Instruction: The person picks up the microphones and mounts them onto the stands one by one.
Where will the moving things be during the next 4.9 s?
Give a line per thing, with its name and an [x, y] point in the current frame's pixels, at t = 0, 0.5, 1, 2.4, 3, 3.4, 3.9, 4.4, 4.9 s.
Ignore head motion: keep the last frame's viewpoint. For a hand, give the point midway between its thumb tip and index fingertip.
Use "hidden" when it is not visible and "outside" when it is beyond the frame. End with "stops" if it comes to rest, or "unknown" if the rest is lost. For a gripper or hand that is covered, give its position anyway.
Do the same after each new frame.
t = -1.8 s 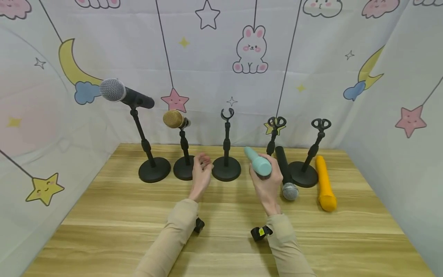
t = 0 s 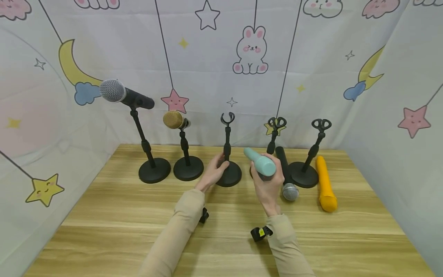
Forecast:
mint green microphone: [261, 162] [261, 162] [264, 162] [265, 161] [268, 160] [270, 160] [273, 158] [269, 146] [255, 142]
black microphone stand with round base: [227, 155] [228, 166] [229, 181] [230, 187] [231, 188] stops
left hand: [224, 156] [229, 169] [232, 186] [232, 195] stops
right hand: [253, 159] [255, 158] [257, 158] [255, 157] [252, 157] [254, 155] [253, 152] [247, 137] [232, 135]

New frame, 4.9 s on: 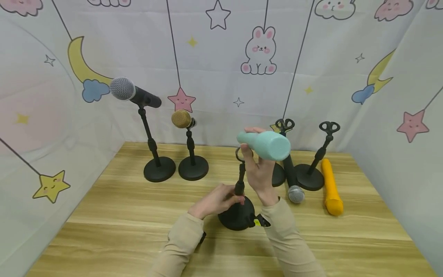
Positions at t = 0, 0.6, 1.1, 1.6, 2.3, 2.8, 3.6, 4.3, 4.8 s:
mint green microphone: [266, 144] [255, 152] [251, 147] [251, 147] [252, 148] [251, 147] [249, 152] [247, 157] [246, 161]
right hand: [243, 136] [232, 137] [232, 138] [234, 138] [234, 139] [233, 138] [235, 139] stops

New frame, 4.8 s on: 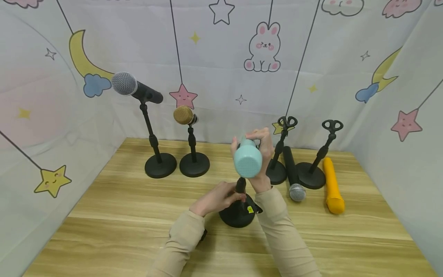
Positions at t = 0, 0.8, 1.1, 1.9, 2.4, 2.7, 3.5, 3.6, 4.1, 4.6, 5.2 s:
right hand: [239, 137] [238, 140] [237, 141] [240, 151] [250, 154] [248, 165] [235, 185] [236, 186] stops

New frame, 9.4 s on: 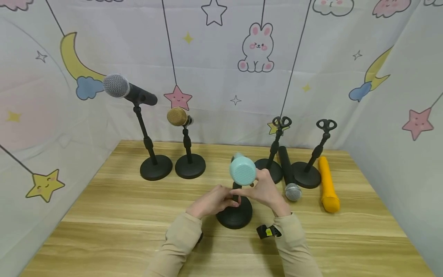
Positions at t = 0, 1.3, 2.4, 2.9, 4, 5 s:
mint green microphone: [242, 169] [242, 169] [242, 169] [231, 148] [223, 118] [223, 116]
black microphone stand with round base: [236, 192] [236, 192] [235, 193] [228, 177] [223, 151] [223, 151]
left hand: [236, 202] [235, 203] [235, 203] [228, 186] [223, 158] [219, 155]
right hand: [230, 182] [230, 186] [234, 186] [244, 171] stops

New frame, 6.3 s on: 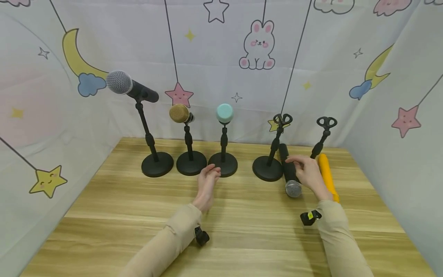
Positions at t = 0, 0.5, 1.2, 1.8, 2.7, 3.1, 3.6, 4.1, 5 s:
black microphone with silver mesh head: [289, 171] [289, 171] [289, 171] [287, 171] [291, 161] [306, 154] [316, 156] [324, 157] [325, 153]
left hand: [212, 168] [217, 174] [220, 178] [222, 180] [223, 180] [225, 180] [228, 178] [233, 172] [256, 155]
right hand: [285, 162] [290, 170] [286, 171] [286, 172] [285, 160] [291, 152] [304, 154] stops

